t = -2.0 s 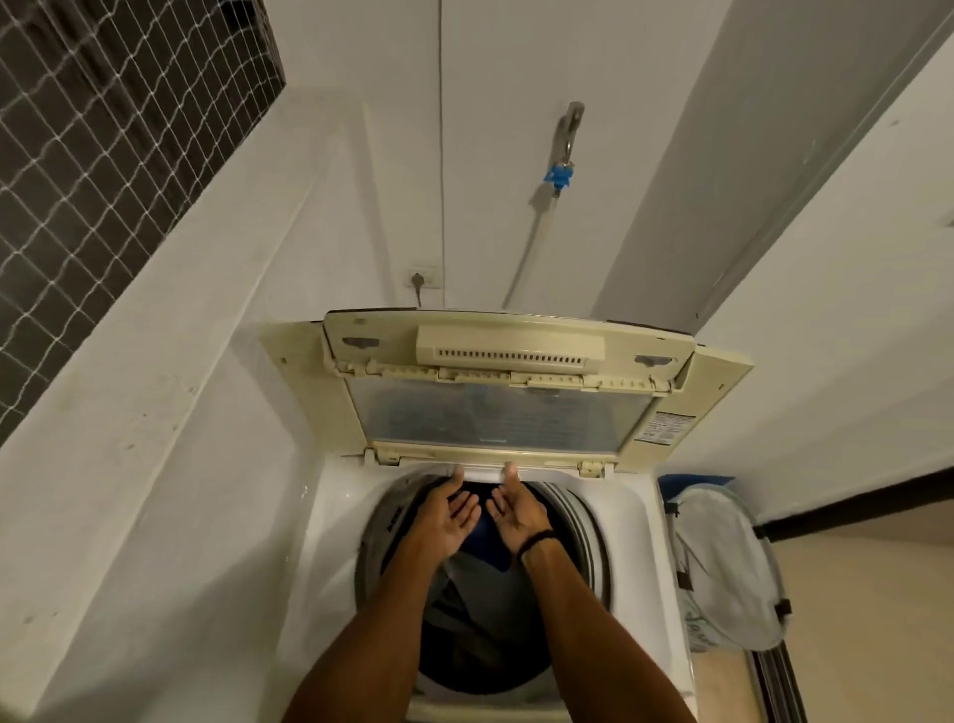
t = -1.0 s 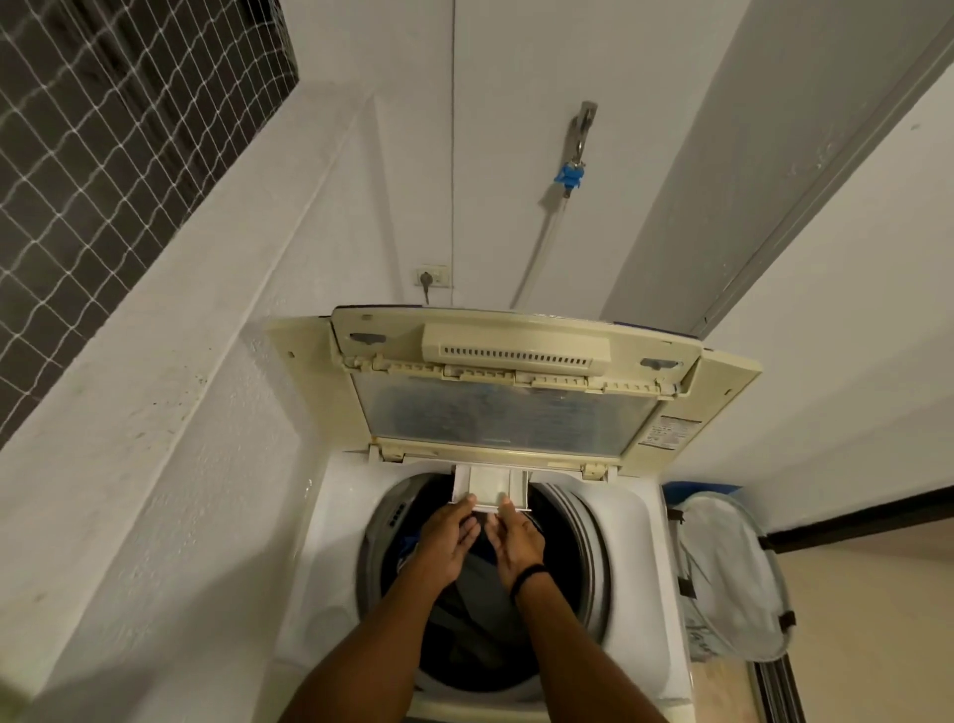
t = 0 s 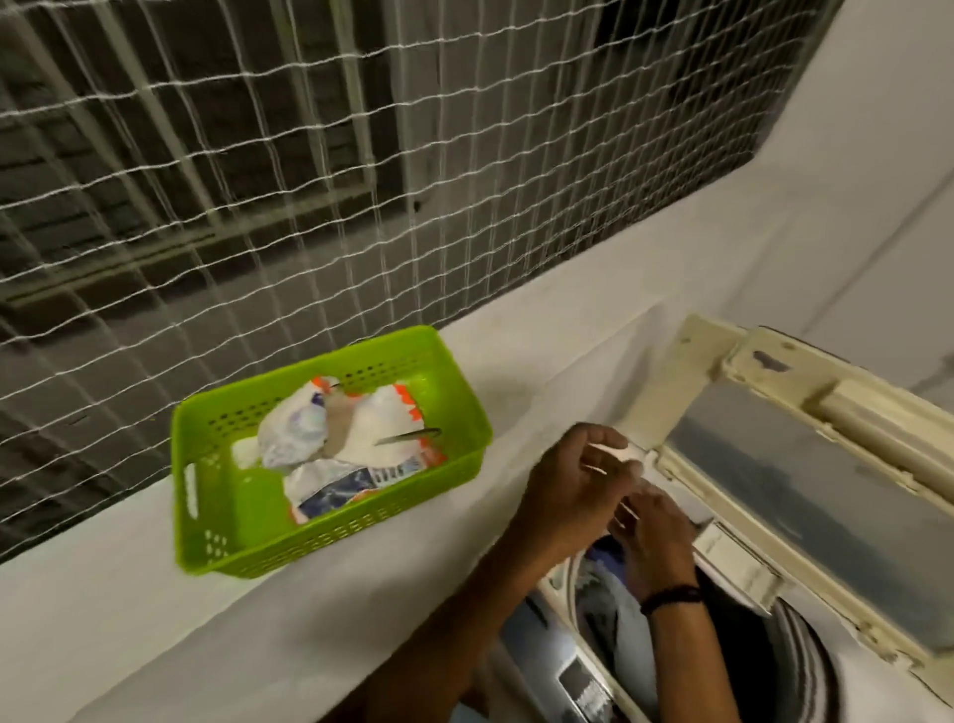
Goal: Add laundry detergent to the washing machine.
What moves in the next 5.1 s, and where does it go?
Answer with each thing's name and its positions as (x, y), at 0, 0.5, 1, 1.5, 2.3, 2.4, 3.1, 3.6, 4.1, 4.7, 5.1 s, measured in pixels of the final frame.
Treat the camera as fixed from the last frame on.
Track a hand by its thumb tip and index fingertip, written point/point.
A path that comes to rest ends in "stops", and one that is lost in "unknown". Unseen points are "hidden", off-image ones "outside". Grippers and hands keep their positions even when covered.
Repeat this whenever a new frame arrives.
metal spoon: (400, 438) (400, 438) (391, 443) (386, 416) (374, 431) (372, 432) (414, 418) (381, 434) (380, 421) (408, 418) (453, 412)
white and orange detergent bag: (346, 450) (346, 450) (342, 454) (354, 449) (359, 448) (356, 443) (363, 445) stops
left hand: (629, 462)/(618, 441) (296, 415)/(259, 366) (289, 407)/(300, 424) (305, 397)/(320, 397) (314, 440)/(322, 406) (322, 415)/(318, 400) (310, 410)/(311, 397) (302, 398)/(309, 389) (313, 415)/(312, 399) (321, 442)/(288, 387) (325, 389)/(282, 338)
right hand: (623, 481)/(613, 476) (404, 388)/(406, 376) (405, 425)/(412, 403) (407, 394)/(398, 402) (401, 423)/(378, 433) (399, 424)/(379, 434) (435, 391)/(431, 383) (397, 417)/(403, 431) (429, 408)/(404, 417) (473, 413)/(443, 413) (527, 416)/(501, 411)

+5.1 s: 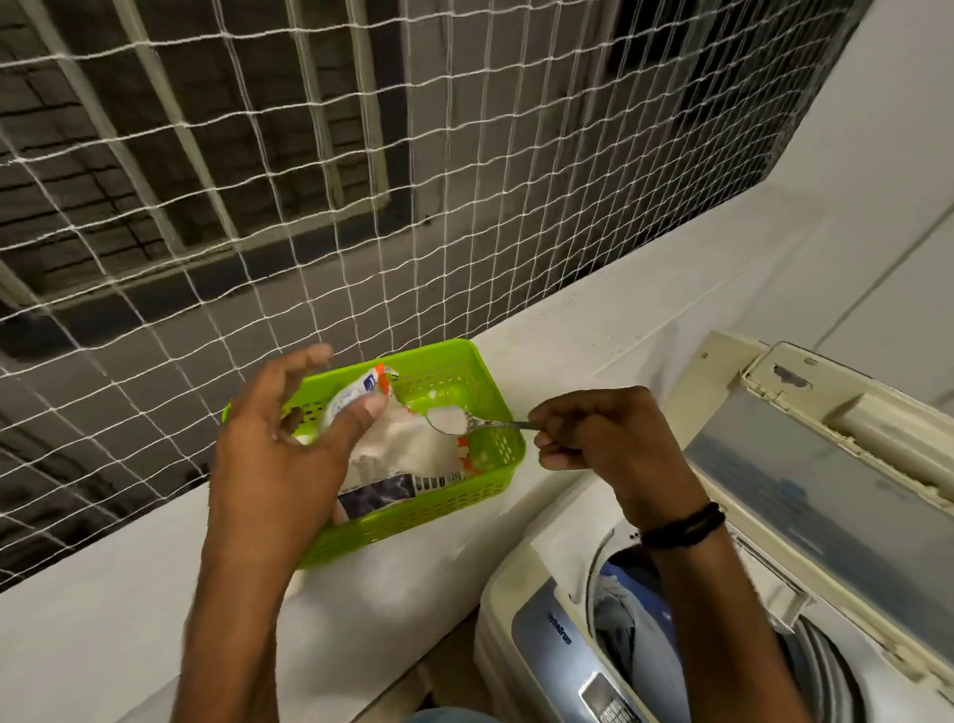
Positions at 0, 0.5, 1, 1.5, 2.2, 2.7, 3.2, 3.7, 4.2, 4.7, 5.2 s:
metal spoon: (487, 423) (684, 464) (836, 589) (793, 601) (790, 598) (794, 603) (752, 513) (495, 415) (429, 422) (417, 424) (398, 445)
left hand: (380, 399)/(337, 349) (647, 401)/(632, 396) (734, 541)/(737, 549) (713, 573)/(719, 571) (715, 571)/(723, 575) (722, 559)/(727, 567) (689, 463)/(690, 461) (357, 383)/(315, 346) (365, 449)/(331, 402) (348, 409)/(365, 400) (329, 435)/(348, 410)
right hand: (562, 427)/(537, 423) (772, 510)/(748, 494) (881, 629)/(864, 615) (817, 650)/(810, 618) (797, 660)/(809, 621) (820, 647)/(816, 636) (797, 549)/(771, 536) (557, 423)/(542, 420) (466, 403)/(449, 402) (447, 415)/(435, 412) (424, 443)/(426, 441)

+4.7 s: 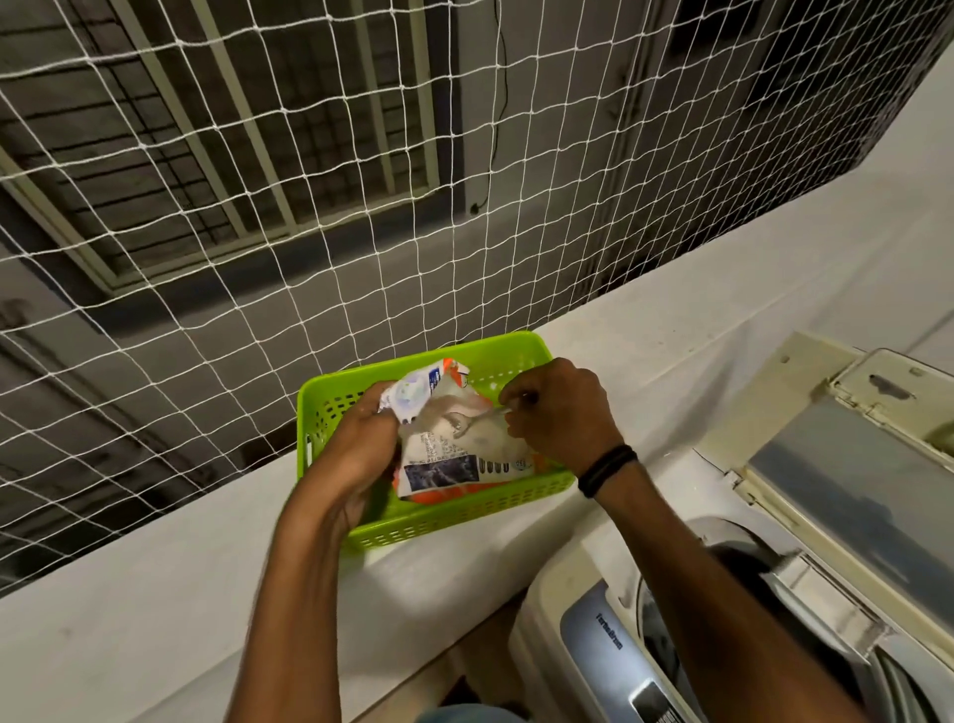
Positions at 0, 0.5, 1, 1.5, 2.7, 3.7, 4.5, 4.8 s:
metal spoon: (481, 416) (462, 436) (488, 421) (525, 428) (909, 633) (855, 628) (873, 632) (883, 616)
left hand: (416, 397)/(432, 388) (396, 421)/(414, 397) (414, 427)/(414, 400) (378, 446)/(385, 366) (790, 576)/(793, 574) (784, 583)/(786, 585) (785, 583)/(785, 585) (815, 554)/(814, 555)
right hand: (513, 408)/(500, 404) (489, 435)/(489, 433) (553, 419)/(537, 423) (595, 426)/(580, 425) (946, 683)/(937, 672) (872, 695)/(863, 646) (896, 695)/(896, 669) (893, 661)/(905, 652)

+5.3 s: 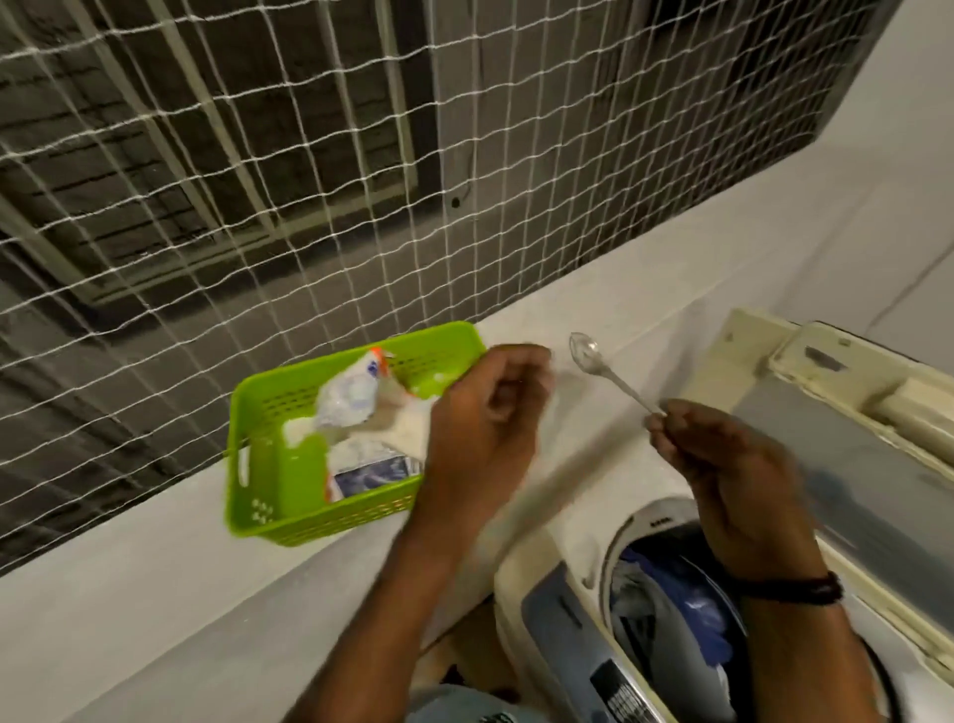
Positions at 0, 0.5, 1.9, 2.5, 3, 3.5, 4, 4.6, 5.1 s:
metal spoon: (617, 380) (449, 402) (426, 415) (453, 412) (657, 448) (850, 575) (806, 587) (826, 596) (758, 502)
white and orange detergent bag: (370, 429) (370, 429) (413, 433) (410, 432) (357, 438) stops
left hand: (547, 376)/(554, 359) (348, 447)/(353, 411) (356, 459)/(361, 447) (342, 457)/(367, 429) (555, 409)/(560, 391) (730, 517)/(735, 508) (747, 582)/(743, 543) (748, 579)/(746, 539) (700, 454)/(699, 425)
right hand: (675, 432)/(665, 414) (474, 386)/(464, 378) (461, 386)/(469, 390) (524, 408)/(508, 408) (739, 488)/(718, 471) (897, 624)/(885, 620) (827, 649)/(822, 611) (850, 654)/(851, 635) (770, 537)/(767, 523)

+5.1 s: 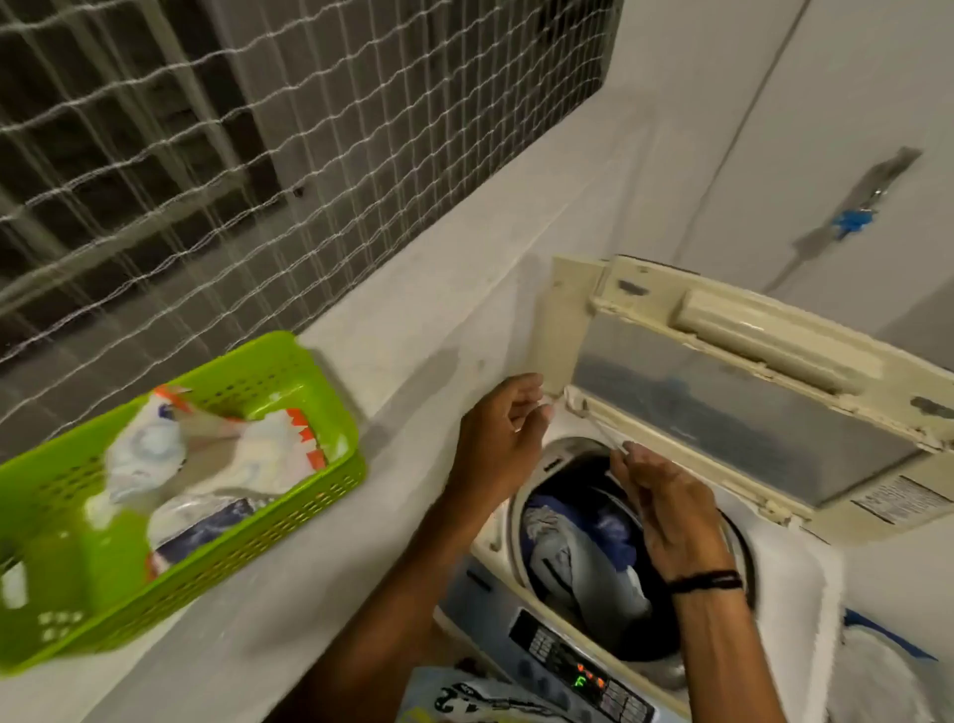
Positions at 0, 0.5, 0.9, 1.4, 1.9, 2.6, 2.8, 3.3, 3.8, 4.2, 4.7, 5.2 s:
metal spoon: (601, 431) (286, 434) (227, 452) (199, 481) (243, 449) (445, 405) (568, 420) (691, 483) (672, 482) (666, 465) (428, 376) (245, 447)
white and orange detergent bag: (206, 474) (206, 474) (266, 437) (263, 448) (263, 454) (220, 467) stops
left hand: (536, 406)/(532, 378) (93, 449)/(99, 427) (129, 488)/(142, 447) (102, 493)/(121, 444) (126, 479)/(143, 441) (319, 367)/(314, 333) (493, 371)/(498, 343) (618, 473)/(620, 445) (619, 502)/(614, 462) (615, 441)/(614, 409) (324, 370)/(321, 324) (131, 521)/(144, 493)
right hand: (614, 459)/(611, 446) (344, 419)/(332, 410) (255, 411)/(277, 404) (243, 455)/(250, 460) (302, 425)/(293, 431) (539, 426)/(518, 416) (639, 460)/(620, 443) (712, 514)/(710, 501) (688, 528)/(690, 503) (674, 499)/(675, 489) (492, 402)/(470, 389) (293, 425)/(272, 432)

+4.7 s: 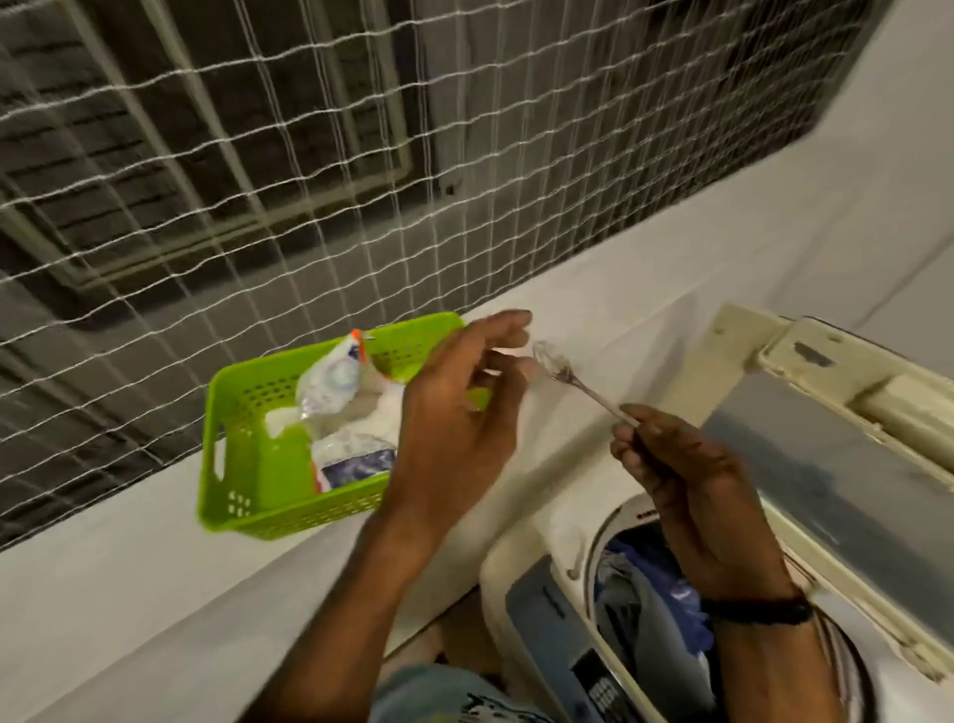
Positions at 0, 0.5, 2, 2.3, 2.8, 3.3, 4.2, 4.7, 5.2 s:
metal spoon: (587, 389) (412, 407) (381, 431) (386, 435) (376, 458) (378, 448) (417, 431) (515, 448) (786, 535)
white and orange detergent bag: (346, 420) (346, 420) (353, 454) (359, 459) (354, 447) (356, 447) (366, 442) (393, 447) (393, 447)
left hand: (517, 359)/(525, 318) (317, 441)/(328, 420) (302, 428)/(313, 439) (309, 462)/(296, 433) (321, 479)/(339, 392) (325, 475)/(329, 398) (330, 460)/(338, 419) (423, 410)/(420, 384) (714, 474)/(724, 464)
right hand: (649, 433)/(627, 413) (456, 400)/(436, 400) (414, 410)/(395, 418) (410, 415)/(406, 412) (408, 445)/(408, 437) (420, 430)/(413, 444) (472, 428)/(457, 432) (592, 465)/(574, 460) (863, 607)/(844, 578)

